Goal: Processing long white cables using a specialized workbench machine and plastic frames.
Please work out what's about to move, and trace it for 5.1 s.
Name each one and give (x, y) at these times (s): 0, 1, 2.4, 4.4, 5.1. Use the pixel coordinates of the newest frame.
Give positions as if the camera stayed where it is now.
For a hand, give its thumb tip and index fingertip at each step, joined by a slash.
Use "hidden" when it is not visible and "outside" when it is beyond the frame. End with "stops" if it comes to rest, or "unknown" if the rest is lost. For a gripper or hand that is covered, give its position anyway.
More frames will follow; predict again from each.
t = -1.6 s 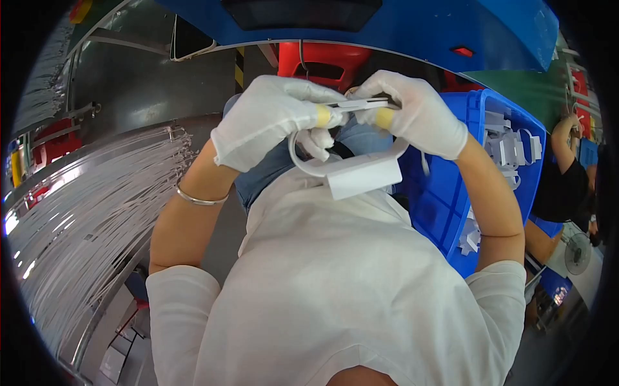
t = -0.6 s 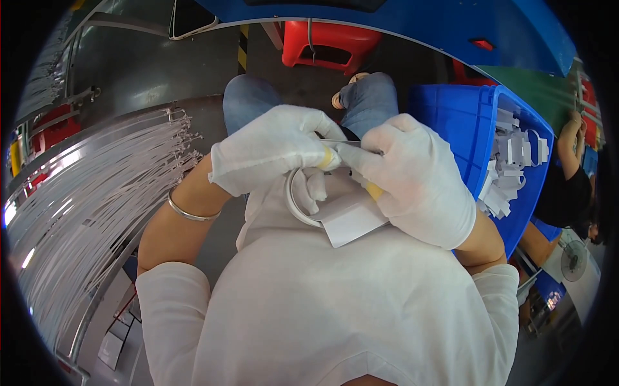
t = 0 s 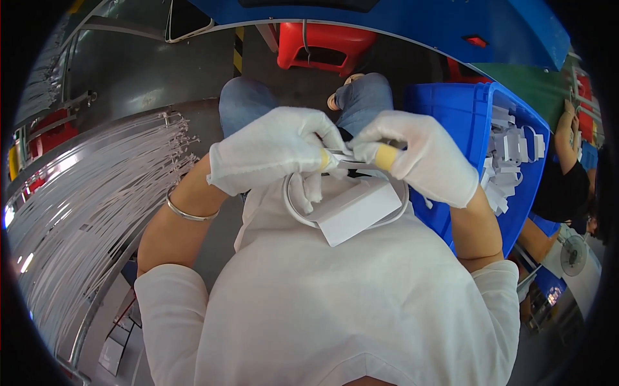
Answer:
coiled white cable in a white frame: (346, 196) (346, 205) (555, 71) stops
left hand: (328, 160)/(335, 154) (324, 179)/(330, 161) (262, 122)/(269, 98) unknown
right hand: (370, 157)/(363, 149) (357, 172)/(367, 161) (506, 149)/(498, 145) unknown

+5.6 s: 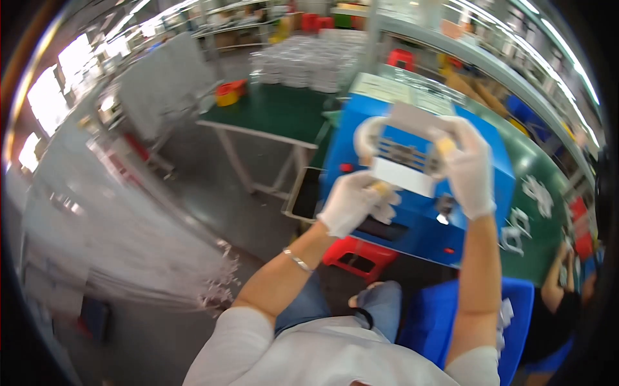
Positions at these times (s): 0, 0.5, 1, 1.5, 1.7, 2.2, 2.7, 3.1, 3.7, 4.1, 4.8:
long white cable: hidden hidden (238, 170) (373, 251) (417, 258) (405, 277) (418, 298) (415, 293) (450, 285) (455, 295) (491, 310)
left hand: (384, 186)/(389, 186) (132, 160)/(120, 158) (277, 215)/(289, 215) (345, 260)/(354, 241) (188, 205)/(204, 215) (380, 242)/(385, 261) (345, 144)/(345, 149) (363, 142)/(361, 146) (357, 155)/(341, 120) (298, 262)/(307, 260) (355, 310)/(362, 309)
right hand: (436, 133)/(437, 123) (409, 263)/(405, 259) (372, 245)/(370, 223) (436, 267)/(416, 260) (498, 274)/(482, 254) (436, 275)/(432, 257) (490, 268)/(484, 279) (502, 262)/(496, 273) (537, 202)/(533, 199) (528, 193)/(525, 197) (532, 254)/(526, 266)

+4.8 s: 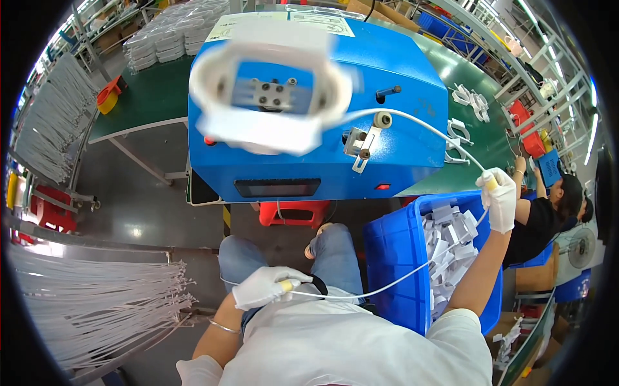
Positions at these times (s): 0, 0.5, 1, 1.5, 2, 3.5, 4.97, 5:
white oval cable frame with flaps: (271, 87) (271, 87) (271, 87) (271, 87) (273, 89) (282, 93) stops
long white cable: (455, 243) (417, 223) (414, 175) (316, 117) (308, 105) (321, 98) (286, 94) (287, 95)
left hand: (299, 285)/(307, 278) (292, 284)/(292, 273) (305, 279)/(312, 269) (289, 266)/(310, 237) (286, 24)/(316, 27) (251, 67)/(253, 32) (191, 120)/(183, 86) (190, 132)/(191, 105)
right hand: (486, 169)/(481, 181) (440, 160)/(439, 179) (432, 171)/(426, 193) (420, 136)/(413, 133) (312, 8)/(310, 3) (298, 57)/(288, 49) (299, 63)/(286, 50) (299, 67)/(285, 50)

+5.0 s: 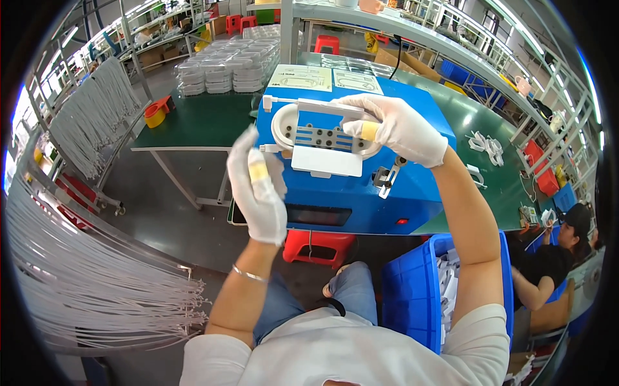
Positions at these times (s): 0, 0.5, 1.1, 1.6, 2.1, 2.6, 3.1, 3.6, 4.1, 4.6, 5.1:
white oval cable frame with flaps: (329, 137) (379, 104) (469, 196) stops
long white cable: (334, 140) (402, 125) (467, 199) stops
white oval cable frame with flaps: hidden hidden hidden (482, 218) (354, 147) (318, 130) (327, 130) stops
long white cable: hidden hidden hidden hidden hidden hidden hidden hidden hidden (92, 215) (284, 243)
left hand: (263, 156)/(263, 136) (336, 258)/(311, 139) (297, 239)/(284, 213) (389, 252)/(394, 242) (312, 125)/(317, 109) (278, 109)/(285, 97) (286, 110)/(290, 102) (313, 170)/(322, 173) (86, 212)/(68, 217) (81, 208)/(86, 206) (341, 280)/(348, 256)
right hand: (346, 121)/(335, 106) (430, 109)/(417, 98) (453, 259)/(455, 254) (496, 229)/(492, 234) (416, 184)/(407, 180) (391, 124)/(382, 111) (376, 126)/(374, 115) (354, 104)/(352, 96) (393, 219)/(387, 216) (356, 248)/(355, 246) (336, 257)/(325, 244)

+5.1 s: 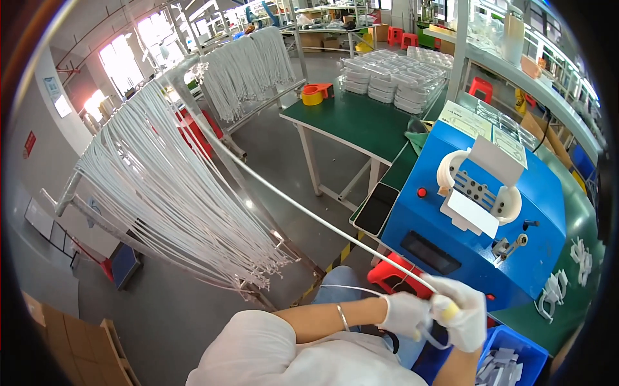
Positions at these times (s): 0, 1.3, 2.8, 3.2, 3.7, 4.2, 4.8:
long white cable: (392, 262) (454, 343) (472, 365) (507, 368) (504, 327) (528, 293) (495, 214)
left hand: (413, 320)/(431, 302) (410, 170)/(415, 179) (360, 284)/(368, 278) (397, 332)/(405, 331) (386, 324)/(391, 320) (394, 335)/(402, 332) (488, 196)/(499, 191)
right hand: (432, 297)/(428, 281) (515, 320)/(508, 326) (584, 272)/(578, 277) (567, 298)/(562, 304) (544, 278)/(537, 288) (540, 279)/(531, 291) (553, 197)/(555, 195)

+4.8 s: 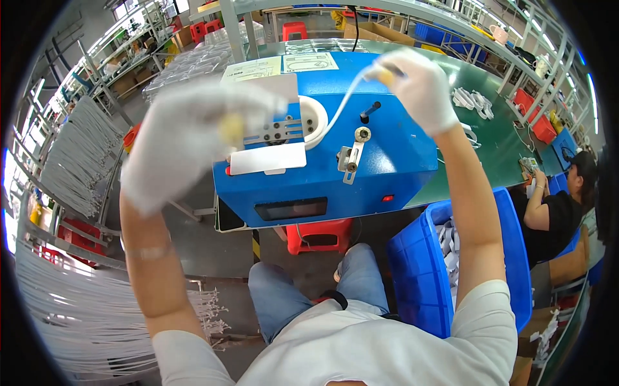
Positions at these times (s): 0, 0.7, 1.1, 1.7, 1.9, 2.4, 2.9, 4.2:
white oval cable frame with flaps: (268, 125) (264, 132) (270, 132) (273, 135) (272, 134) (272, 134) (272, 133) (460, 147)
long white cable: (319, 135) (294, 130) (295, 128) (301, 130) (300, 129) (299, 129) (284, 131) (449, 149)
left hand: (267, 137)/(280, 121) (212, 116)/(221, 108) (240, 111)/(243, 100) (246, 115)/(247, 92) (246, 111)/(246, 90) (246, 111)/(244, 99) (219, 145)/(219, 122) (251, 232)/(236, 192)
right hand: (376, 76)/(378, 73) (300, 106)/(286, 97) (290, 100)/(288, 90) (283, 103)/(273, 101) (286, 96)/(270, 94) (276, 91)/(273, 93) (291, 84)/(283, 85) (464, 130)/(463, 135)

